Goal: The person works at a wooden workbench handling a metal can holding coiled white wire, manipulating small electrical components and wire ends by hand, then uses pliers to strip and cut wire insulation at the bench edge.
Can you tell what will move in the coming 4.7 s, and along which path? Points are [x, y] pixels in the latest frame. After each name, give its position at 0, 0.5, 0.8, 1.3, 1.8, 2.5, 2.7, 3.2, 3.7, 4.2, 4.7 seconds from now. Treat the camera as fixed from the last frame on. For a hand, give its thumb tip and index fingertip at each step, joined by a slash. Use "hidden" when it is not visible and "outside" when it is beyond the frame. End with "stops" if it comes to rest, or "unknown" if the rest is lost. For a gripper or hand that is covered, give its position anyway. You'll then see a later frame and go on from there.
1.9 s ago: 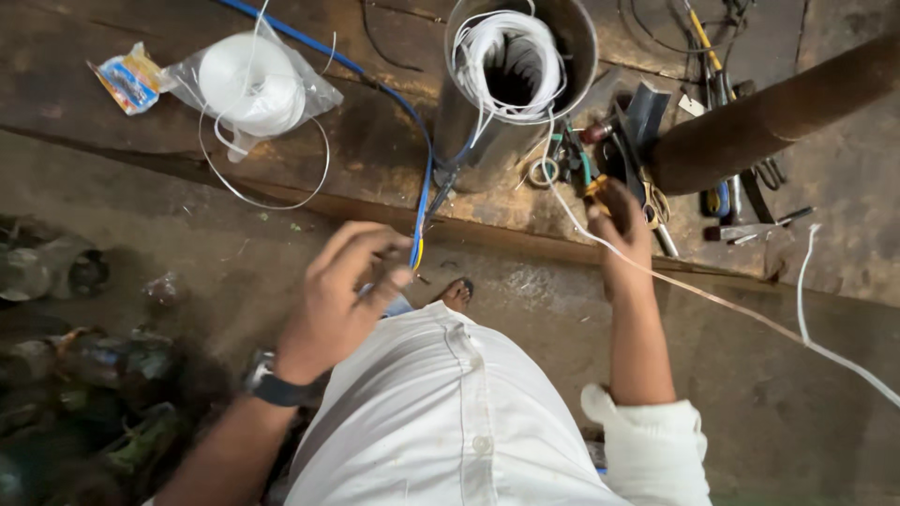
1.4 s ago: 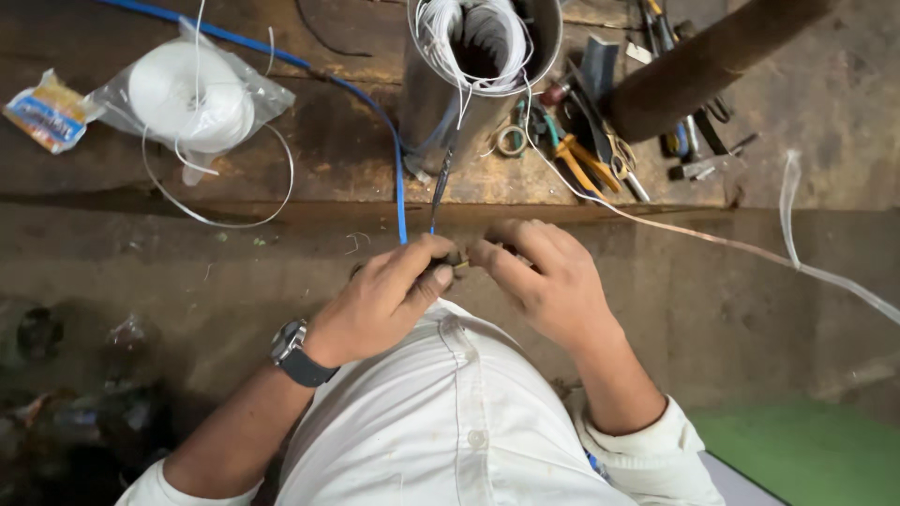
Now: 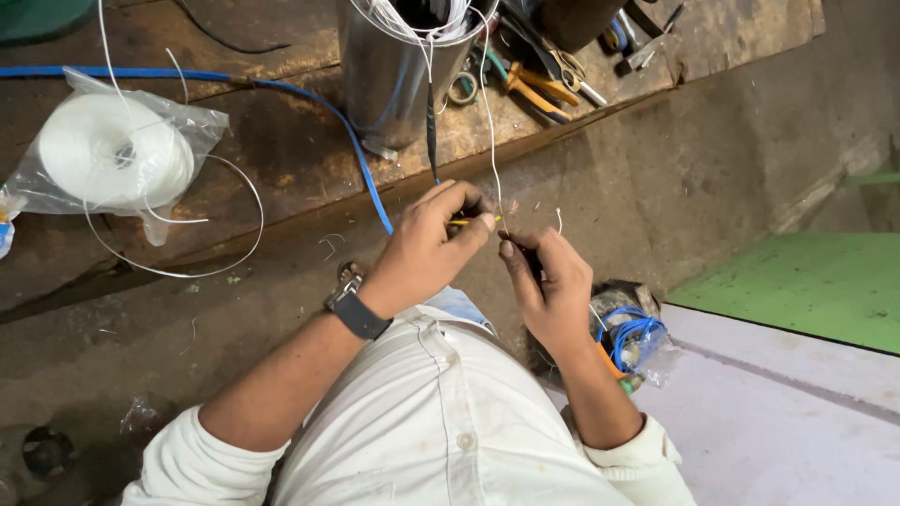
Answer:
blue cable with coloured wire ends: [367, 176] [370, 171] [372, 169] [375, 167] [376, 172] [376, 173] [378, 175] [378, 169] [379, 167] [381, 161] [389, 153]
white lead wire with stripped copper section: [498, 190] [504, 187] [509, 178] [505, 184] [510, 181] [518, 175] [524, 181] [515, 184] [514, 181] stops
left hand: [489, 219]/[483, 211] [497, 204]/[495, 195] [503, 197]/[498, 197] [500, 205]/[495, 201] [507, 201]/[502, 196] [522, 195]/[511, 192] [525, 199]/[515, 190] [518, 198]/[505, 190] stops
right hand: [508, 247]/[512, 236] [521, 255]/[513, 235] [531, 249]/[518, 230] [530, 249]/[519, 229] [535, 248]/[521, 227] [524, 205]/[523, 216] [542, 228]/[540, 237] [528, 234]/[522, 232] [528, 235]/[531, 240] [540, 231]/[540, 220] [550, 191]/[546, 188]

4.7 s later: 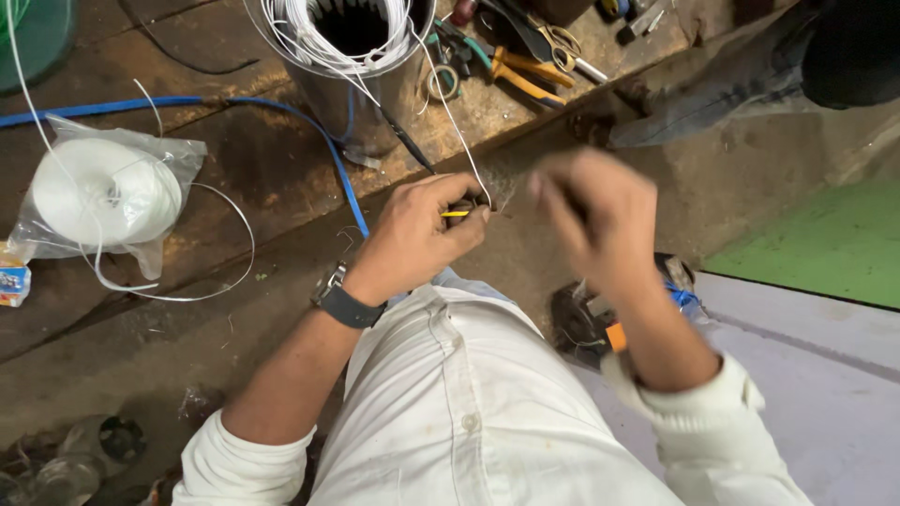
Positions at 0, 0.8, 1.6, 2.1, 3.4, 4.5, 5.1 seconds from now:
green-handled long-nose pliers: [464, 48] [464, 48] [464, 48] [464, 48] [464, 48] [454, 41] outside
blue cable with coloured wire ends: [346, 180] [342, 169] [340, 175] [342, 175] [341, 182] [327, 154] [347, 174]
white lead wire with stripped copper section: [484, 190] [479, 188] [474, 189] [480, 187] [472, 185] [460, 173] [460, 173]
small roll of green tape: [442, 83] [442, 83] [442, 83] [442, 83] [442, 83] [442, 83] [375, 190]
left hand: [484, 217]/[475, 203] [488, 214]/[478, 206] [481, 212]/[470, 203] [482, 211]/[475, 203] [482, 211]/[465, 201] [374, 233]/[354, 202] [445, 230]/[388, 185]
right hand: [526, 201]/[524, 197] [500, 240]/[496, 244] [496, 242]/[495, 242] [505, 204]/[507, 201] [492, 225]/[502, 206] [439, 19]/[437, 8] outside

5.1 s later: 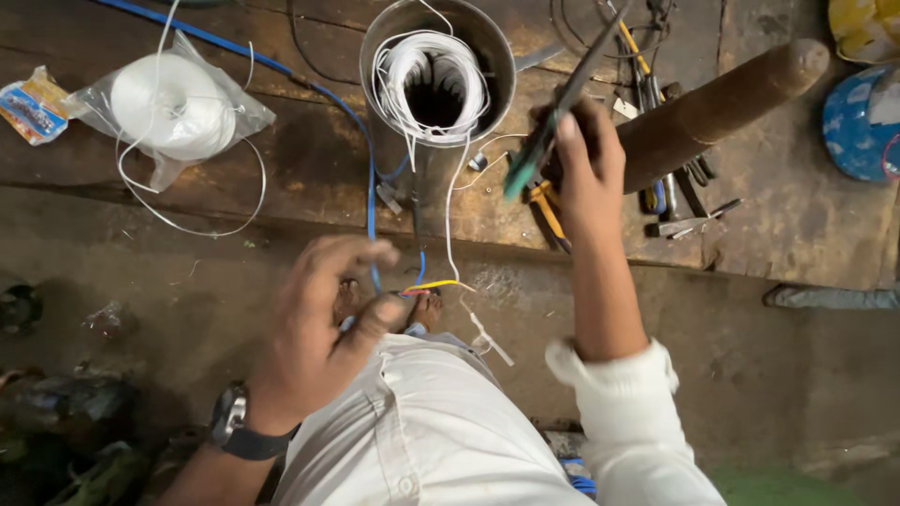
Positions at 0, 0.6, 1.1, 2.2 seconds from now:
orange-handled pliers: [544, 204] [540, 194] [537, 197] [536, 316]
green-handled long-nose pliers: [551, 124] [283, 297] [387, 362] [409, 336]
small roll of green tape: [382, 238] [257, 303] hidden hidden
left hand: [404, 302]/[380, 240] [277, 336]/[289, 309] [383, 383]/[362, 375] [410, 358]/[385, 353]
right hand: [551, 120]/[549, 95] [523, 220]/[541, 192] [531, 206]/[552, 195] [535, 352]/[536, 313]

